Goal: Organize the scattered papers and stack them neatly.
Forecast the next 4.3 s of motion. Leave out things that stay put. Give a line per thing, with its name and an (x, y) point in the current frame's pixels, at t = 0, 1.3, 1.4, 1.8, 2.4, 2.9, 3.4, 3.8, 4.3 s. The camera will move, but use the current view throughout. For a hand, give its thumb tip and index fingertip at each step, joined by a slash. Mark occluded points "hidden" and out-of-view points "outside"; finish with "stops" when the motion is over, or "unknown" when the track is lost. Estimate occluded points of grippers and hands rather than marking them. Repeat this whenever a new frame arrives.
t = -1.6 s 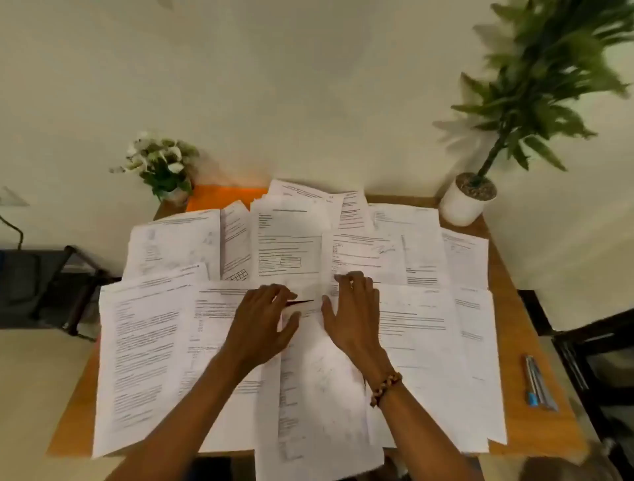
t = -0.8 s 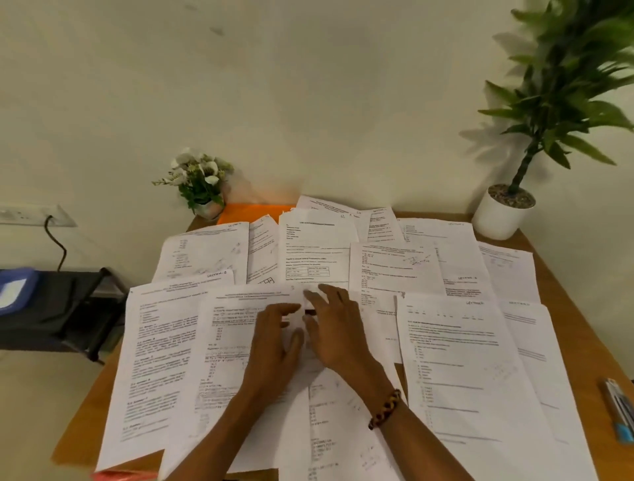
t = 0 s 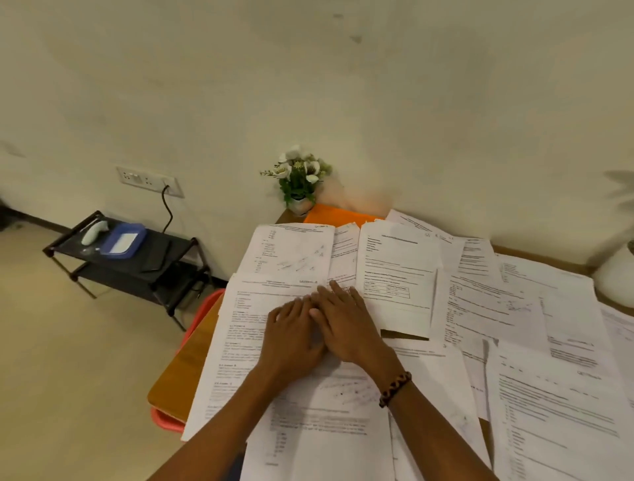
paper stack with grid-diagram top sheet: (344, 258) (344, 267) (344, 266) (348, 272) (351, 233) (337, 194) (331, 331) (330, 420) (310, 445)
question sheet with handwritten notes: (322, 412) (333, 373) stops
left hand: (327, 327)/(320, 299) (331, 288)/(322, 258) (333, 287)/(326, 259) (339, 290)/(326, 259) (339, 290)/(325, 257) (292, 239)/(297, 241) (263, 233)/(258, 229) (322, 317)/(318, 303) (318, 353)/(316, 345)
right hand: (314, 306)/(313, 290) (344, 274)/(348, 257) (346, 271)/(347, 258) (350, 247)/(368, 230) (380, 191)/(369, 181) (385, 138)/(382, 142) (357, 255)/(362, 259) (332, 319)/(340, 336) (342, 331)/(341, 336)

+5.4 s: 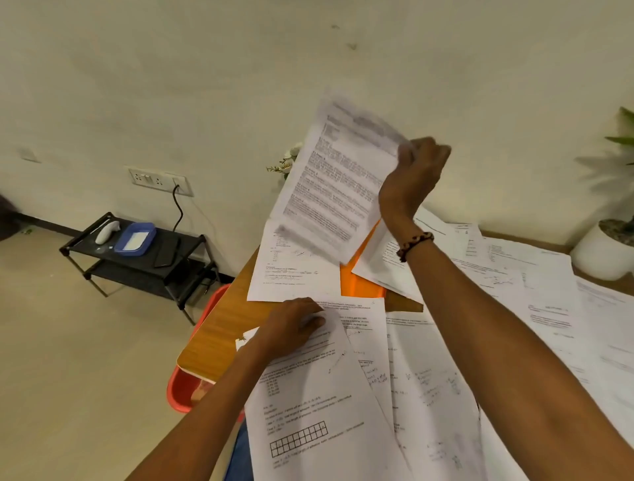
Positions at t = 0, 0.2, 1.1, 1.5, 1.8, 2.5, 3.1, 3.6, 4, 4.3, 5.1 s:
paper stack with grid-diagram top sheet: (315, 402) (321, 398) (370, 298) (357, 340) (322, 392) (311, 417) (317, 415) (329, 410) (338, 416) (342, 420) (363, 418)
sheet with dense paragraphs: (337, 181) (355, 192) hidden hidden hidden hidden hidden hidden hidden hidden hidden
question sheet with handwritten notes: (367, 352) (367, 352) (367, 352) (367, 352) (367, 352) (368, 367) (372, 353) (398, 422) hidden hidden hidden
left hand: (323, 318)/(326, 309) (326, 311)/(326, 305) (331, 210)/(314, 195) (330, 224)/(333, 225) (318, 282)/(319, 282) (339, 332)/(332, 333) (351, 324)/(344, 327) (363, 321)/(362, 311) (369, 328)/(371, 314) (371, 329)/(370, 328) (417, 333)/(417, 331)
right hand: (409, 158)/(407, 156) (393, 148)/(386, 150) (338, 210)/(347, 208) (340, 238)/(339, 250) (369, 260)/(361, 285) (375, 327)/(386, 327) (378, 333)/(381, 335) (371, 360)/(361, 354) (389, 355)/(393, 368) (382, 352)/(385, 363) (416, 348)/(413, 368)

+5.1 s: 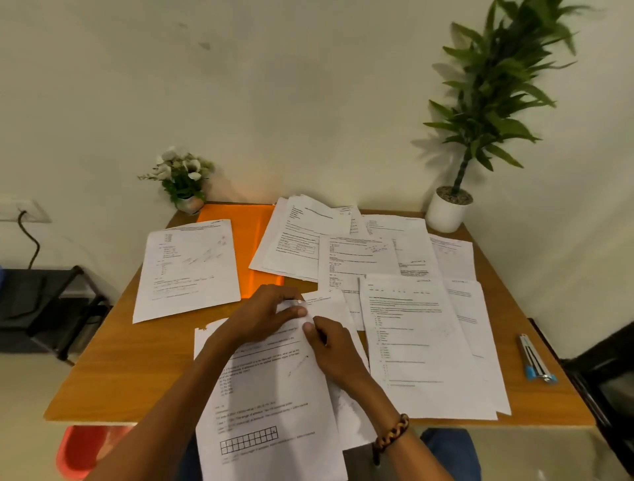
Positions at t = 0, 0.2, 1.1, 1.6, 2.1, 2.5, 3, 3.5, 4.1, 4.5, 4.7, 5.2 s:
paper stack with grid-diagram top sheet: (267, 399) (286, 398) (338, 386) (370, 387) (388, 379) (388, 371) (390, 359) (381, 340) (385, 341) (381, 340) (378, 338) (435, 264)
printed question sheet: (404, 248) (404, 248) (404, 248) (404, 248) (404, 248) (404, 248) (404, 248) (404, 248) (407, 244) (420, 237) (440, 225) (454, 198)
lightly printed white sheet: (475, 337) (475, 337) (475, 337) (468, 347) (456, 365) (451, 368) (449, 361) (442, 359) stops
sheet with spaced lines of text: (416, 345) (429, 345) (412, 320) (373, 340) stops
left hand: (305, 307)/(306, 305) (335, 311)/(334, 306) (403, 318)/(397, 322) (421, 317)/(414, 323) (443, 314)/(432, 317) (440, 311)/(430, 311) (440, 301)/(435, 294) (418, 281)/(412, 285) (413, 279)/(405, 284) (411, 279)/(403, 284) (412, 280)/(407, 283) (428, 190)/(423, 189)
right hand: (304, 320)/(307, 339) (361, 324)/(357, 332) (389, 356)/(396, 335) (427, 342)/(425, 328) (441, 329)/(444, 315) (446, 308)/(447, 296) (440, 308)/(444, 282) (439, 274)/(436, 269) (432, 255)/(437, 256) (457, 246)/(456, 248) (480, 231)/(480, 227) (494, 204)/(484, 188)

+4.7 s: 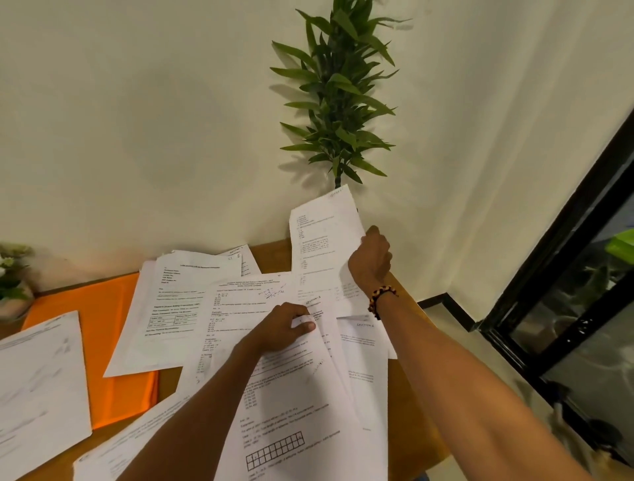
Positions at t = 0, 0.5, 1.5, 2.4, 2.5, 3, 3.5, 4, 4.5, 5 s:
paper stack with grid-diagram top sheet: (290, 407) (322, 310) (294, 286) (252, 288) (245, 276) (243, 289) (256, 304) (254, 366) (216, 458) outside
printed question sheet: (329, 250) (326, 225) hidden hidden hidden hidden hidden hidden hidden hidden
sheet with spaced lines of text: (272, 429) (272, 429) (272, 429) (272, 429) (272, 429) (272, 429) (272, 429) (272, 429) (272, 429) outside
left hand: (314, 321)/(308, 328) (293, 228)/(288, 228) (263, 196)/(229, 158) (205, 261)/(205, 256) (199, 255)/(205, 249) (220, 290)/(230, 295) (190, 263)/(174, 243) (252, 293)/(232, 250) (245, 333)/(244, 329) (207, 378)/(204, 372)
right hand: (367, 248)/(366, 243) (365, 224)/(350, 210) (299, 238)/(292, 224) (269, 257)/(287, 239) (264, 262)/(281, 240) (256, 289)/(267, 277) (291, 298)/(288, 289) (271, 340)/(281, 326) (250, 444)/(247, 386) (263, 441)/(247, 414)

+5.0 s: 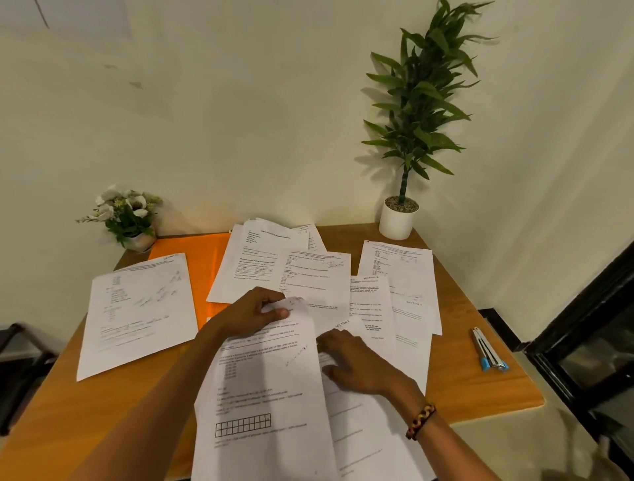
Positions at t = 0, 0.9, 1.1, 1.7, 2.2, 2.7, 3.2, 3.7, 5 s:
paper stack with grid-diagram top sheet: (263, 395) (277, 431) (276, 411) (284, 385) (290, 384) (308, 374) (327, 385) (351, 388) (371, 382)
printed question sheet: (403, 283) (403, 283) (403, 283) (403, 283) (403, 283) (403, 283) (403, 283) (403, 283) (401, 261)
sheet with spaced lines of text: (367, 426) (355, 409) (359, 409) (369, 386) (373, 388) (326, 355) stops
left hand: (289, 311)/(286, 307) (287, 347)/(291, 342) (294, 325)/(294, 324) (309, 315)/(309, 308) (316, 315)/(315, 310) (347, 310)/(346, 300) (355, 317)/(356, 308) (376, 317)/(372, 313) (385, 311)/(376, 313)
right hand: (325, 368)/(314, 347) (321, 331)/(309, 308) (315, 342)/(309, 313) (338, 317)/(332, 298) (342, 313)/(339, 294) (352, 319)/(355, 302) (386, 333)/(386, 309) (412, 316)/(415, 308) (424, 265)/(425, 262)

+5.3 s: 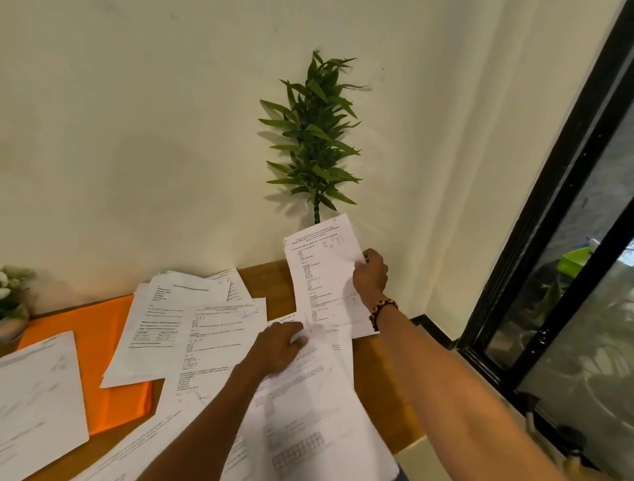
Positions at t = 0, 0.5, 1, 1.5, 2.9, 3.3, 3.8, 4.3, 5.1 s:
paper stack with grid-diagram top sheet: (312, 417) (314, 304) (302, 299) (283, 295) (242, 278) (252, 403) (255, 449) (252, 450) (325, 373)
printed question sheet: (329, 278) (327, 230) hidden hidden hidden hidden hidden hidden hidden
lightly printed white sheet: (342, 362) (342, 362) (342, 362) (342, 362) (342, 362) (335, 431) (339, 417) (338, 398) (411, 414)
left hand: (306, 334)/(302, 331) (290, 237)/(283, 236) (272, 227)/(268, 235) (265, 232)/(264, 236) (208, 182)/(218, 183) (280, 307)/(289, 298) (288, 361)/(287, 365) (289, 363)/(291, 361) (314, 277)/(322, 273)
right hand: (361, 268)/(357, 264) (349, 224)/(352, 239) (322, 239)/(321, 255) (285, 275)/(293, 258) (322, 331)/(324, 336) (322, 354)/(327, 344) (330, 369)/(349, 347) (345, 345)/(348, 347) (344, 277)/(349, 292)

